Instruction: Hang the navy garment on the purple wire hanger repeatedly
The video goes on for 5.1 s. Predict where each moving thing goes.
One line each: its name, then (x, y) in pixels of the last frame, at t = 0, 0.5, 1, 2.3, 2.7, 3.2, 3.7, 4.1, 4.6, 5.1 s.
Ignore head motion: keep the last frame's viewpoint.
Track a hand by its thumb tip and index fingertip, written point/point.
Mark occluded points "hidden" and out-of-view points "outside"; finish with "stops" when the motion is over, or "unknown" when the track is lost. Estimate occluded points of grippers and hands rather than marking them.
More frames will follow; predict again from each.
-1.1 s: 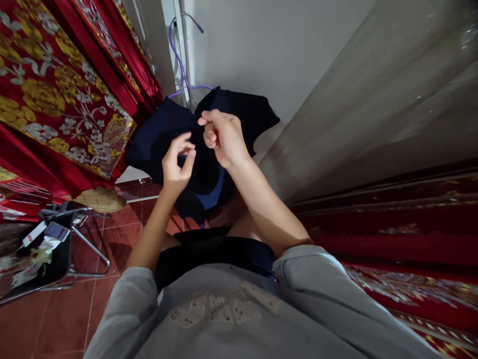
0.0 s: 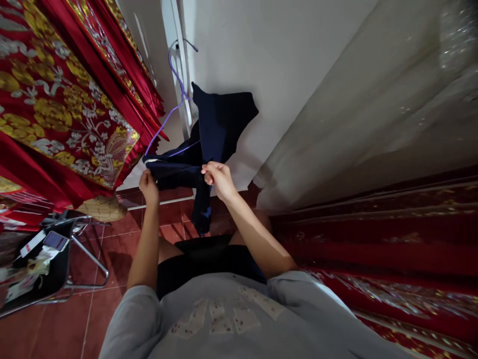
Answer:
navy garment: (208, 150) (204, 198) (202, 183) (189, 186) (202, 170) (220, 165) (215, 154) (187, 193) (179, 211) (190, 155)
purple wire hanger: (183, 112) (183, 112) (183, 112) (201, 114) (192, 106) (184, 104) (178, 97) (150, 143) (192, 147) (185, 85)
left hand: (154, 164)/(166, 176) (202, 163)/(205, 166) (185, 186)/(184, 190) (163, 141)/(163, 134) (151, 133)/(155, 129) (153, 120)/(153, 123) (151, 115)/(152, 130) (164, 130)/(159, 143) (215, 143)/(215, 128) (158, 166)/(170, 167)
right hand: (204, 164)/(205, 173) (196, 189)/(196, 177) (198, 130)/(200, 135) (206, 154)/(209, 160) (247, 128)/(255, 110) unknown

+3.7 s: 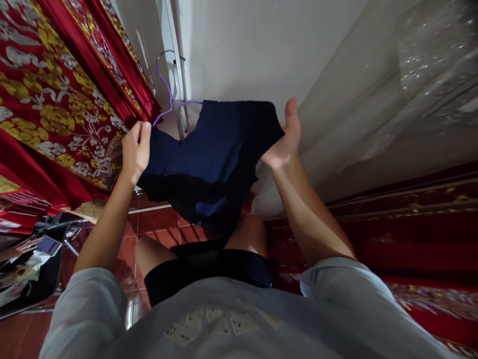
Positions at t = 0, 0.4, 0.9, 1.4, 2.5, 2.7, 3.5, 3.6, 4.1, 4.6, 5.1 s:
navy garment: (209, 160) (183, 196) (175, 213) (186, 160) (200, 163) (202, 159) (194, 166) (195, 171) (193, 167) (190, 163) (195, 162)
purple wire hanger: (176, 108) (148, 149) (187, 152) (181, 98) (190, 112) stops
left hand: (150, 123)/(151, 136) (162, 136)/(157, 149) (209, 150)/(209, 136) (155, 170)/(167, 172) (198, 211)/(199, 206) (198, 208)/(200, 211) (188, 176)/(187, 172) (186, 160)/(188, 150) (186, 153)/(187, 154) (159, 143)/(159, 144) (135, 158)/(138, 162)
right hand: (289, 100)/(242, 131) (204, 180)/(196, 167) (204, 173)/(213, 142) (204, 138)/(221, 99) (198, 203)/(202, 213) (195, 199)/(199, 211) (187, 133)/(187, 151) (187, 138)/(188, 155) (187, 150)/(190, 166) (189, 165)/(190, 176) (197, 191)/(200, 201)

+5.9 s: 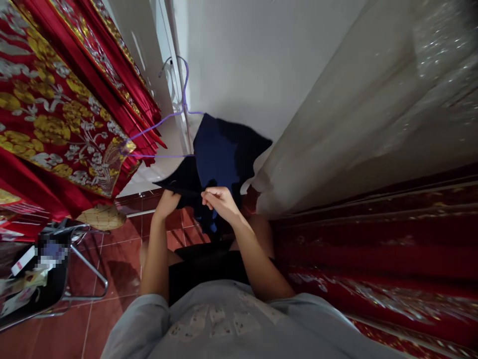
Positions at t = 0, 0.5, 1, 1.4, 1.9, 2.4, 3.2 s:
navy garment: (215, 170) (204, 210) (201, 220) (186, 229) (181, 236) (183, 230) (188, 201)
left hand: (182, 189)/(180, 193) (202, 185)/(217, 182) (193, 204)/(201, 210) (168, 204)/(164, 214) (176, 208)/(170, 211) (179, 194)/(172, 193) (154, 204)/(150, 213)
right hand: (202, 193)/(205, 205) (192, 204)/(191, 181) (197, 201)/(194, 200) (195, 219)/(202, 212) (199, 210)/(206, 201) (177, 201)/(176, 201) (193, 158)/(187, 141)

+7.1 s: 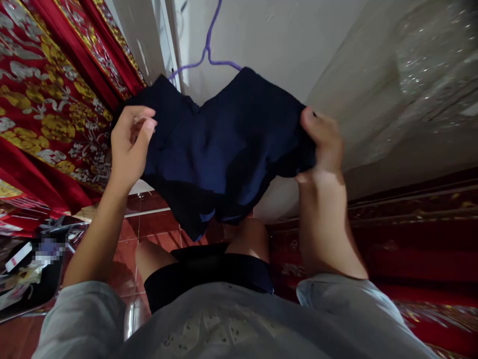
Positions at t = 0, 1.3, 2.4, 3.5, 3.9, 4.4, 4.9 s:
navy garment: (217, 150) (185, 168) (199, 158) (196, 162) (193, 166) (198, 166) (191, 163)
purple wire hanger: (207, 68) hidden (177, 123) stops
left hand: (156, 117)/(153, 114) (171, 174)/(172, 154) (194, 200)/(191, 203) (194, 201)/(195, 199) (196, 192)/(199, 191) (194, 140)/(196, 142) (123, 154)/(129, 160)

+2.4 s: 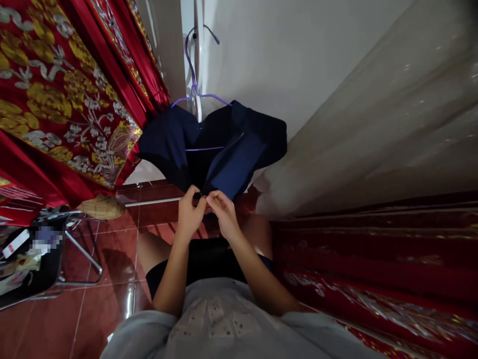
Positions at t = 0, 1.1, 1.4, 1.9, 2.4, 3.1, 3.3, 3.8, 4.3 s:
navy garment: (213, 150) (211, 154) (207, 158) (217, 159) (202, 154) (220, 155) (216, 154) (229, 169) (210, 203)
left hand: (204, 196)/(202, 199) (205, 197)/(205, 195) (207, 188)/(211, 186) (217, 128)/(216, 130) (125, 141)/(132, 148) (158, 150)/(157, 152) (143, 151)/(148, 154) (199, 180)/(195, 182) (200, 169)/(201, 162)
right hand: (205, 197)/(207, 199) (207, 158)/(207, 166) (210, 107)/(212, 122) (212, 128)/(220, 142) (206, 190)/(212, 196) (233, 189)/(234, 194) (220, 190)/(218, 194) (215, 193)/(215, 196) (213, 168)/(210, 178)

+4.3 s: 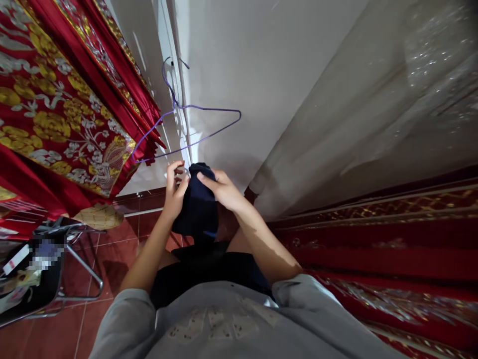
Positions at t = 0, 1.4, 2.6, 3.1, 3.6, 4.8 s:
navy garment: (198, 204) (191, 197) (201, 174) (225, 166) (202, 170) (168, 220)
purple wire hanger: (183, 121) (191, 123) (183, 119) (183, 118) (179, 117) (153, 165)
left hand: (187, 174)/(189, 168) (140, 157)/(143, 159) (145, 147)/(153, 143) (150, 143)/(154, 132) (143, 151)/(143, 154) (164, 177)/(167, 182)
right hand: (196, 173)/(196, 182) (201, 158)/(212, 168) (236, 139)/(239, 124) unknown

